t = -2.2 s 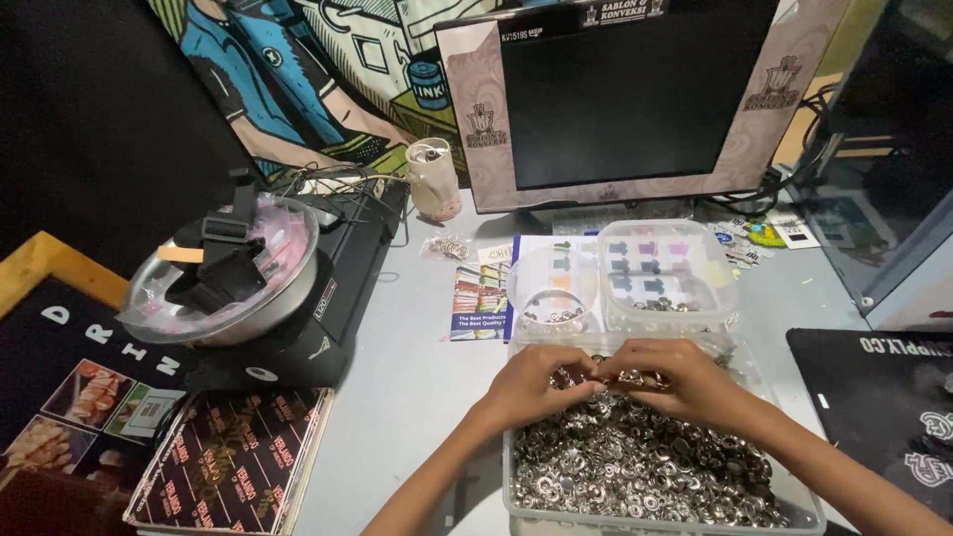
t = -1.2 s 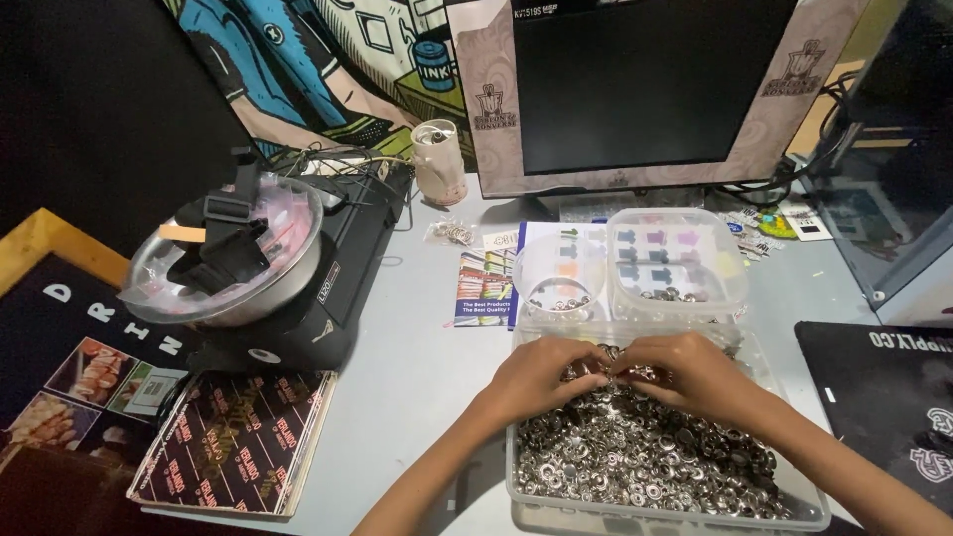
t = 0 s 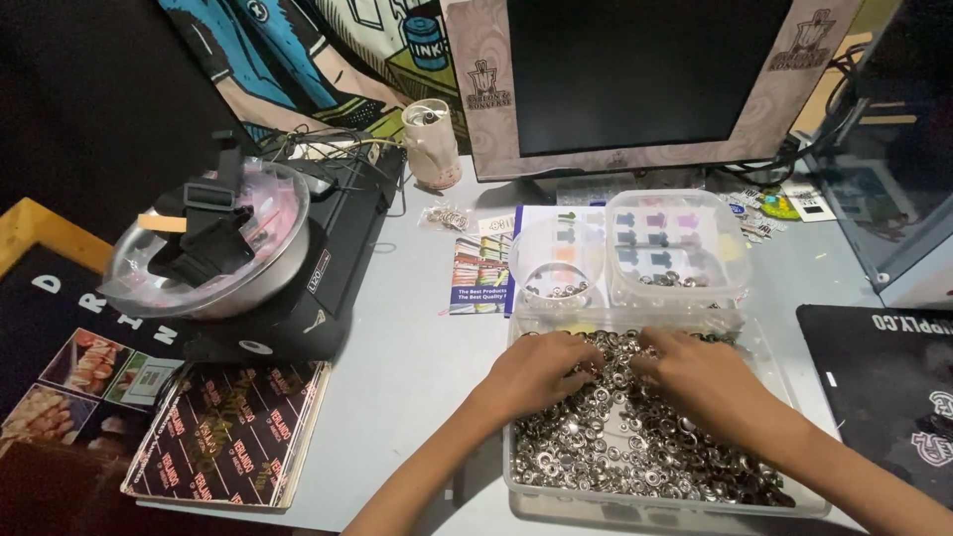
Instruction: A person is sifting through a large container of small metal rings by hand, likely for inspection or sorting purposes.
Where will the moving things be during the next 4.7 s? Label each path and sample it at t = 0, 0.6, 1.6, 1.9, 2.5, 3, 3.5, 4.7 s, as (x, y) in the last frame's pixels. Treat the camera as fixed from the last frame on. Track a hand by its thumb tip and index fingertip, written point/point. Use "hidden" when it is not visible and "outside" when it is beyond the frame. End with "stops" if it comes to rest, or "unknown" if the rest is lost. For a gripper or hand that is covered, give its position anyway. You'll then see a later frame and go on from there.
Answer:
small metal ring: hidden hidden (614, 358) (607, 362) (537, 274) hidden hidden hidden
left hand: (587, 380)/(597, 369) (588, 380)/(595, 368) (604, 363)/(608, 356) (600, 368)/(600, 360) (534, 281)/(534, 276) (593, 340)/(595, 329) (583, 379)/(586, 357) (570, 370)/(575, 369)
right hand: (675, 375)/(636, 376) (624, 458)/(626, 456) (619, 366)/(626, 366) (618, 363)/(619, 364) (620, 391)/(611, 386) (611, 462)/(576, 455) (638, 384)/(606, 355) (617, 409)/(598, 391)

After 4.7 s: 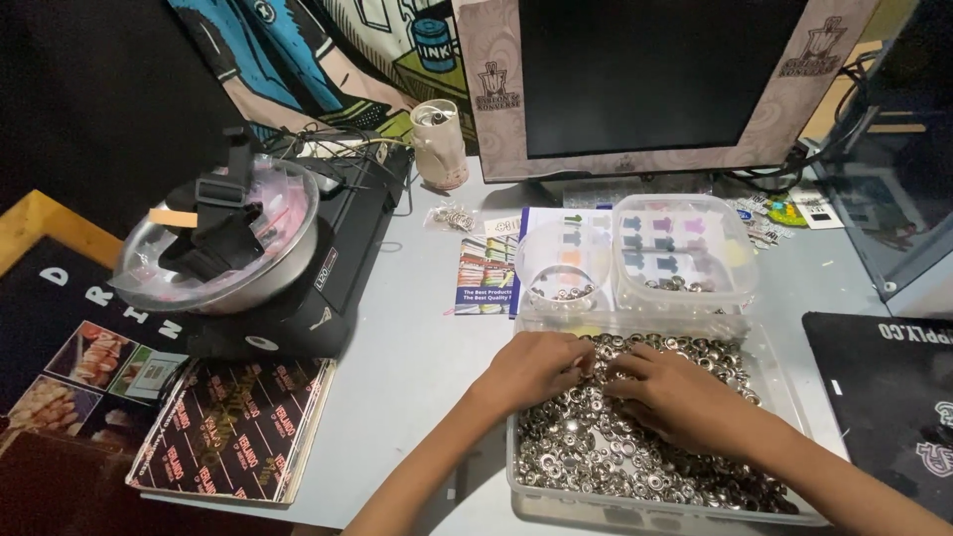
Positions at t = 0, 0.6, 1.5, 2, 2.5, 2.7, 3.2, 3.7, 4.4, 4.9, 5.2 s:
small metal ring: hidden hidden (617, 392) (651, 311) hidden hidden hidden hidden hidden hidden hidden
small metal ring: hidden hidden hidden hidden hidden hidden hidden (615, 378) (611, 359) stops
left hand: (575, 373)/(580, 372) (579, 381)/(587, 371) (575, 378)/(574, 371) (567, 375)/(580, 372) (582, 377)/(583, 369) (584, 383)/(592, 369) (583, 404)/(594, 389) (606, 385)/(605, 373) (603, 367)/(606, 361) (606, 372)/(605, 358) (604, 367)/(608, 352)
right hand: (622, 412)/(602, 394) (620, 413)/(594, 385) (626, 400)/(618, 392) (663, 327)/(649, 308) (690, 342)/(682, 334) (671, 402)/(685, 418) (643, 379)/(622, 370) (637, 379)/(623, 373) (627, 376)/(608, 358) stops

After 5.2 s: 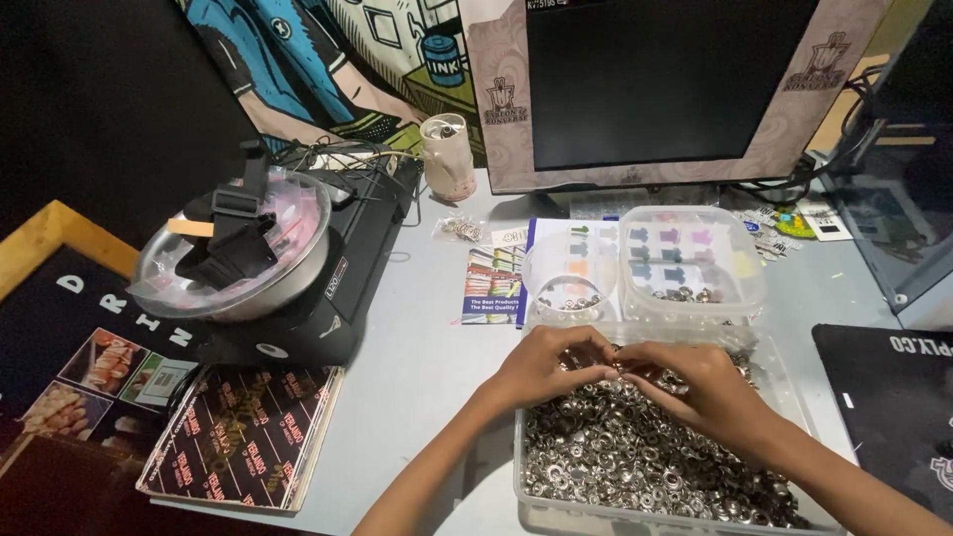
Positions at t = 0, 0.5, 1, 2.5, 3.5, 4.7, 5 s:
left hand: (612, 377)/(616, 362) (593, 385)/(603, 375) (584, 397)/(602, 386) (585, 385)/(604, 383) (584, 387)/(600, 371) (562, 307)/(562, 304) (563, 302)/(558, 296)
right hand: (630, 387)/(613, 362) (658, 386)/(644, 385) (653, 388)/(640, 390) (652, 401)/(638, 398) (633, 415)/(611, 403) (636, 397)/(617, 383) (631, 407)/(619, 406)

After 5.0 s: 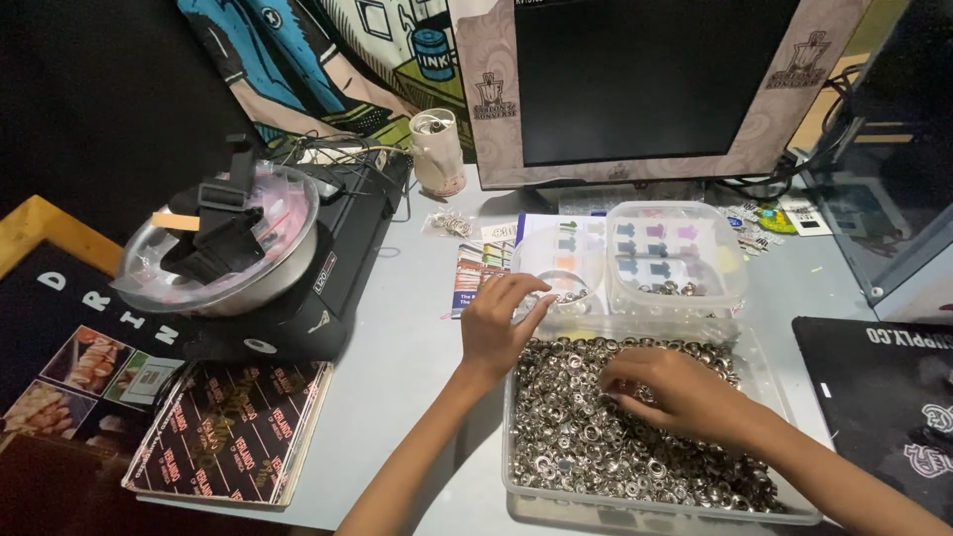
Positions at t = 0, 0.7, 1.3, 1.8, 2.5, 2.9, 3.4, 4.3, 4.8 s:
left hand: (551, 296)/(545, 290) (583, 355)/(578, 354) (579, 382)/(581, 367) (580, 385)/(582, 370) (572, 387)/(586, 373) (578, 388)/(589, 375) (582, 393)/(586, 380) (591, 377)/(600, 353) (601, 376)/(601, 370)
right hand: (617, 398)/(605, 398) (652, 383)/(633, 374) (668, 381)/(636, 384) (722, 461)/(709, 459) (627, 400)/(610, 368) (634, 369)/(610, 335) (638, 382)/(620, 373) (624, 379)/(608, 372) (626, 384)/(611, 370)

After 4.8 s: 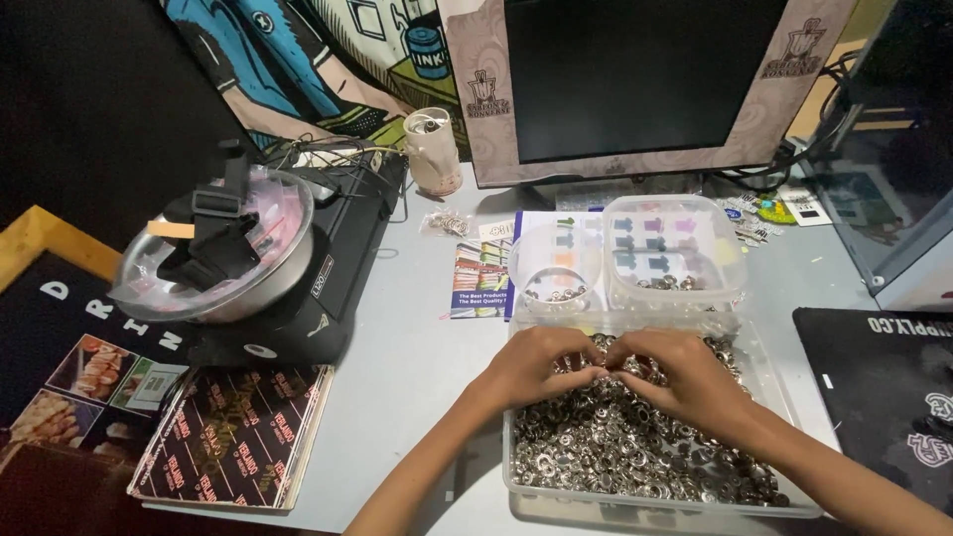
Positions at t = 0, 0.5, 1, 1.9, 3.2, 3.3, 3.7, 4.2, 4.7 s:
small metal ring: (608, 369) (596, 349) (556, 303) hidden hidden hidden hidden hidden hidden
small metal ring: hidden hidden hidden hidden hidden hidden hidden (645, 354) (669, 300)
left hand: (599, 373)/(600, 367) (597, 359)/(579, 358) (550, 309)/(543, 306) (615, 405)/(617, 382) (585, 374)/(600, 364) (584, 376)/(599, 369) (590, 387)/(601, 377) stops
right hand: (625, 381)/(609, 366) (618, 375)/(599, 359) (629, 368)/(615, 359) (637, 456)/(630, 455) (637, 393)/(625, 380) (639, 400)/(625, 384) (650, 405)/(628, 385) (652, 368)/(636, 351) (685, 329)/(669, 298)

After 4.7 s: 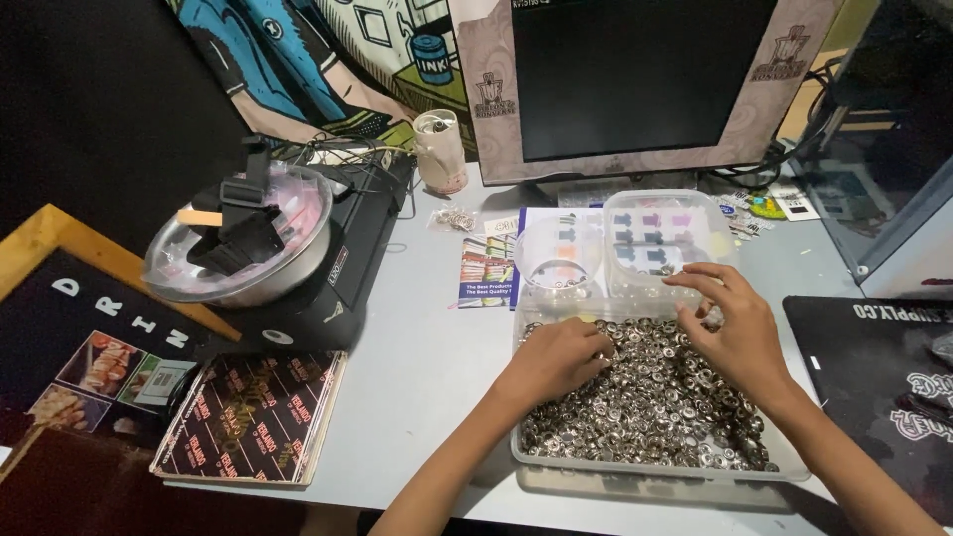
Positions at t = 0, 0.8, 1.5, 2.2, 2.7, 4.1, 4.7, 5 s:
left hand: (600, 365)/(602, 356) (565, 353)/(580, 348) (577, 370)/(592, 347) (573, 363)/(589, 350) (564, 339)/(578, 328) (571, 352)/(580, 343) stops
right hand: (681, 310)/(667, 281) (586, 413)/(591, 392) (655, 366)/(651, 365) (616, 356)/(604, 341) (611, 360)/(601, 347) (628, 386)/(617, 375) (636, 389)/(632, 375) (629, 375)/(626, 365)

